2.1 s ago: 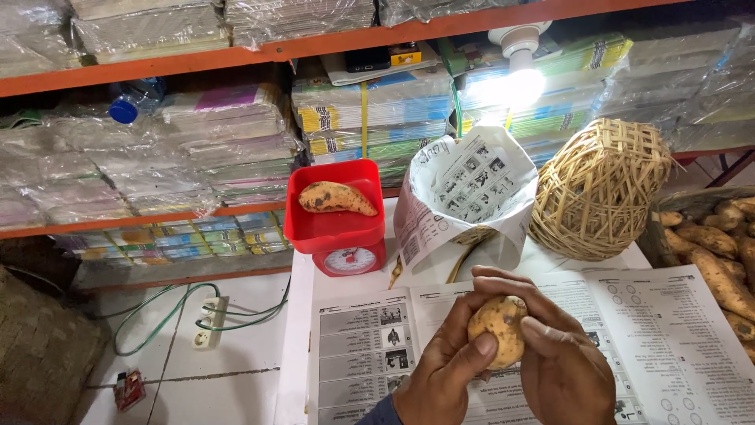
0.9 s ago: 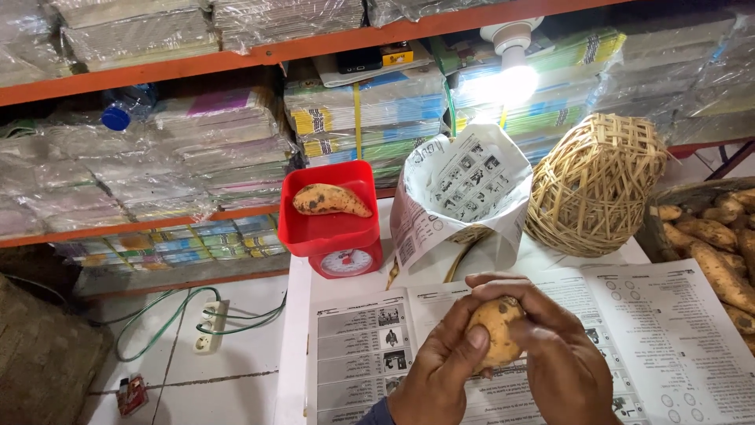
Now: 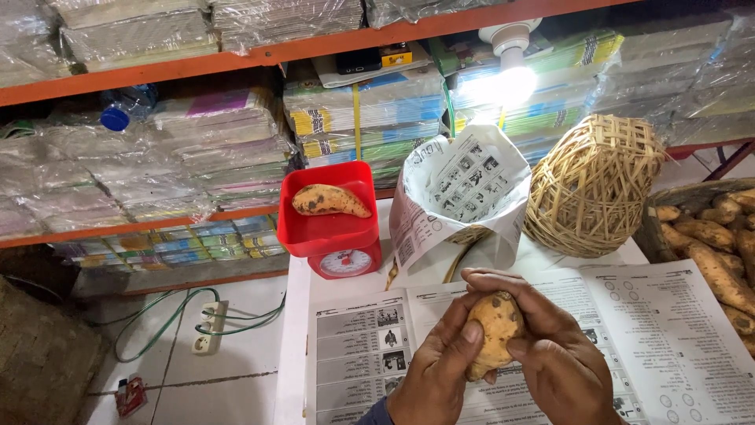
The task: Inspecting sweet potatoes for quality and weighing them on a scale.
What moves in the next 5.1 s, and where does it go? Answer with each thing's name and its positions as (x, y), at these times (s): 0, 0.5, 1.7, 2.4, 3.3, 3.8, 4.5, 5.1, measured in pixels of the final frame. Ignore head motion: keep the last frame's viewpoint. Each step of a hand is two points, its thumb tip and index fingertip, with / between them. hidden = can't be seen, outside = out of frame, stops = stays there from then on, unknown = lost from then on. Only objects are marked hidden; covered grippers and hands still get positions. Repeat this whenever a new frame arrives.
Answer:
yellow sweet potato with dark spots: (494, 331) (495, 331) (497, 337) (498, 334) (477, 327) (472, 324) (483, 346) (486, 353)
left hand: (477, 323)/(500, 290) (480, 327)/(498, 294) (481, 330)/(501, 298) (481, 329)/(501, 297) (460, 322)/(482, 296) (455, 324)/(481, 294) (476, 347)/(501, 315) (480, 353)/(513, 317)
right hand: (516, 352)/(475, 281) (510, 352)/(474, 287) (517, 322)/(475, 293) (513, 360)/(474, 285) (522, 321)/(536, 292) (508, 331)/(517, 339) (505, 359)/(462, 317) (514, 336)/(468, 322)

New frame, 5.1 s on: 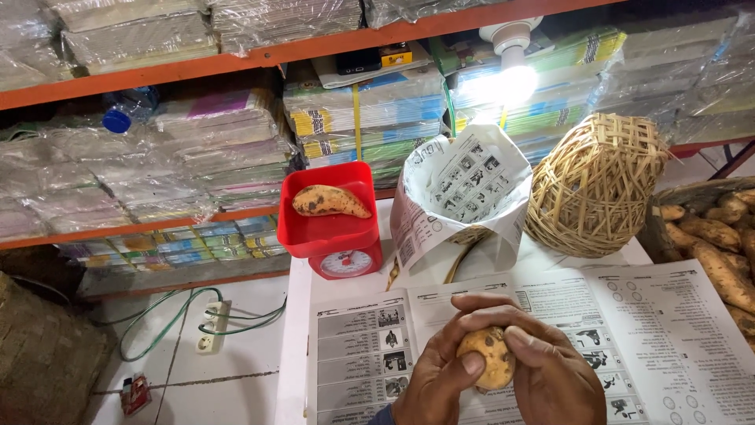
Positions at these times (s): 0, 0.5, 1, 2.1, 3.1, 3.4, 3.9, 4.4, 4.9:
yellow sweet potato with dark spots: (486, 358) (485, 353) (483, 342) (490, 355) (486, 347) (486, 347) (486, 344) (487, 350) (491, 348)
left hand: (480, 358)/(513, 321) (478, 358)/(501, 323) (478, 340)/(494, 311) (485, 347)/(511, 311) (474, 333)/(492, 295) (473, 330)/(497, 299) (473, 329)/(492, 296) (465, 315)/(501, 304) (477, 328)/(495, 300)
right hand: (515, 340)/(469, 325) (506, 371)/(460, 322) (513, 359)/(469, 303) (514, 346)/(477, 323) (505, 347)/(471, 301) (506, 348)/(473, 302) (499, 356)/(471, 300) (510, 317)/(476, 308) (512, 307)/(470, 304)

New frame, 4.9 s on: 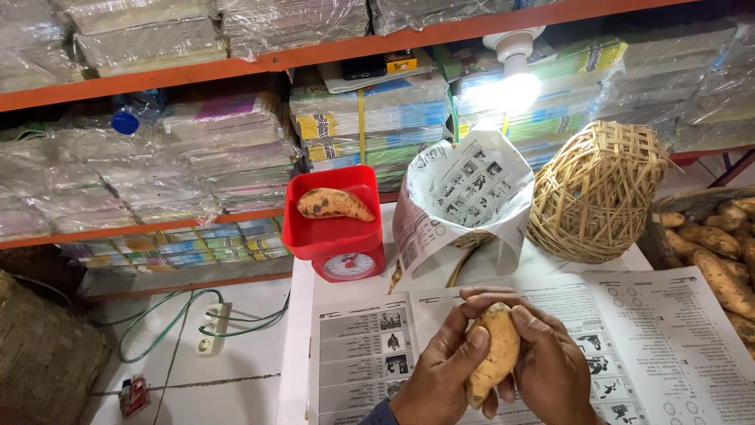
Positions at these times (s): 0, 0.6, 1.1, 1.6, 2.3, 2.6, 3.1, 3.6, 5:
yellow sweet potato with dark spots: (494, 351) (494, 357) (490, 339) (489, 340) (482, 356) (480, 357) (489, 366) (486, 360) (474, 339)
left hand: (480, 330)/(498, 303) (493, 350)/(521, 319) (506, 362)/(507, 306) (509, 362)/(504, 309) (474, 337)/(492, 307) (469, 332)/(492, 308) (479, 339)/(514, 309) (476, 334)/(502, 305) (463, 317)/(478, 301)
right hand: (515, 310)/(473, 307) (523, 352)/(476, 320) (520, 348)/(481, 301) (516, 349)/(479, 305) (514, 346)/(477, 307) (508, 360)/(472, 301) (513, 332)/(472, 321) (515, 332)/(466, 311) (493, 365)/(466, 283)

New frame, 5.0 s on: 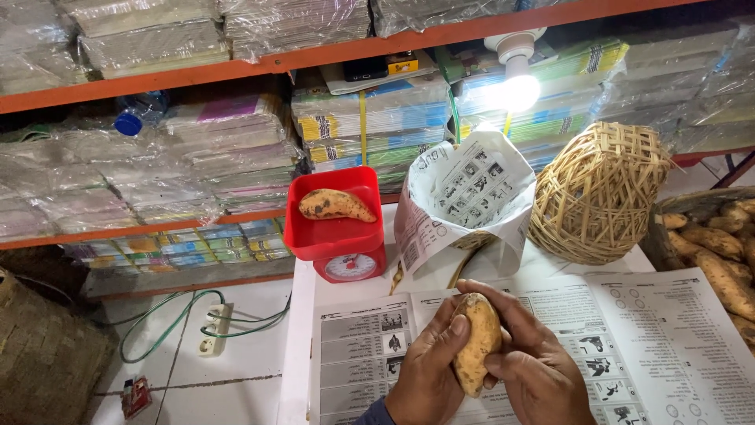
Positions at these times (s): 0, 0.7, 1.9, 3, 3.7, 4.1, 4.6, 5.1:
left hand: (464, 319)/(479, 304) (468, 323)/(479, 305) (469, 317)/(486, 304) (465, 320)/(482, 304) (447, 306)/(489, 313) (458, 317)/(478, 301) (501, 360)/(487, 303) (506, 365)/(495, 306)
right hand: (495, 368)/(467, 285) (495, 348)/(470, 288) (495, 362)/(468, 287) (518, 310)/(474, 285) (483, 340)/(470, 287) (518, 329)/(493, 296) (495, 357)/(474, 283) (503, 350)/(477, 297)

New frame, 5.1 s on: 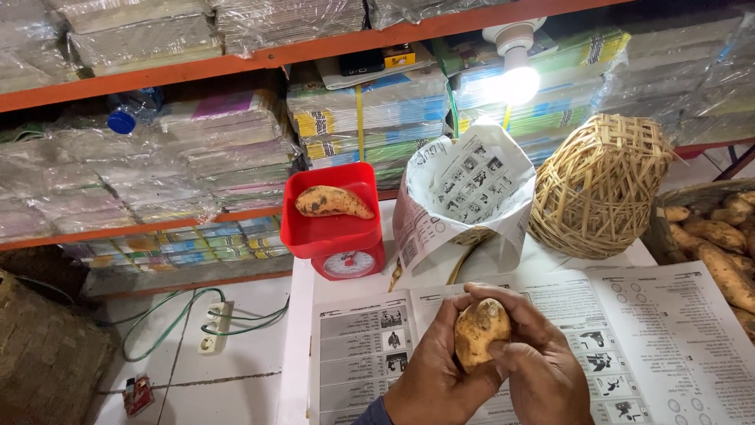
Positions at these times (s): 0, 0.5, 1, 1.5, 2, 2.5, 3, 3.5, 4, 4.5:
yellow sweet potato with dark spots: (481, 334) (480, 335) (479, 337) (481, 338) (481, 338) (479, 341) (463, 332) (479, 347) stops
left hand: (505, 362)/(494, 301) (505, 361)/(495, 308) (505, 363)/(494, 308) (510, 363)/(496, 310) (509, 361)/(495, 311) (502, 370)/(494, 314) (486, 365)/(478, 311) (495, 381)/(493, 329) (496, 387)/(507, 313) (496, 389)/(508, 310)
right hand: (502, 346)/(476, 293) (500, 347)/(476, 295) (495, 348)/(472, 300) (492, 347)/(471, 303) (492, 349)/(471, 301) (503, 348)/(475, 301) (507, 336)/(511, 330) (504, 347)/(471, 319) (509, 366)/(474, 322) (512, 362)/(474, 320)

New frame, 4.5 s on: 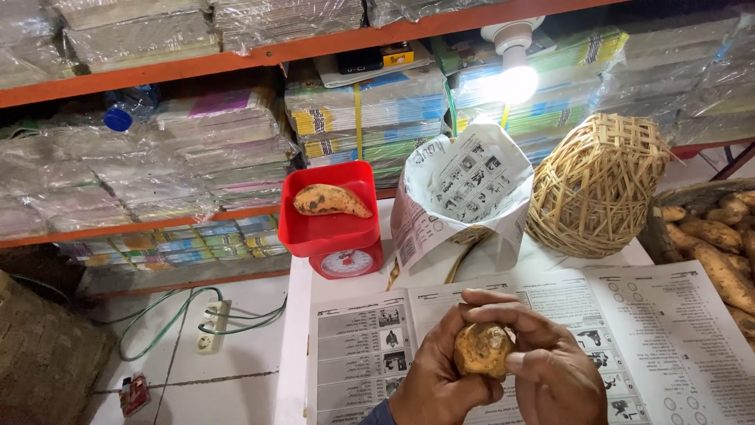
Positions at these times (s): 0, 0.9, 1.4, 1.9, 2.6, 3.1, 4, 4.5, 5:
left hand: (498, 390)/(510, 310) (499, 388)/(505, 315) (501, 391)/(509, 316) (478, 345)/(493, 305) (467, 327)/(488, 296) (480, 342)/(495, 301) (499, 366)/(508, 309) (499, 374)/(514, 311) (510, 368)/(514, 310)
right hand: (514, 363)/(476, 320) (510, 354)/(477, 317) (519, 342)/(482, 322) (517, 304)/(482, 285) (514, 329)/(480, 291) (498, 330)/(469, 292) (501, 358)/(466, 313) (500, 350)/(469, 319) (505, 344)/(468, 312)

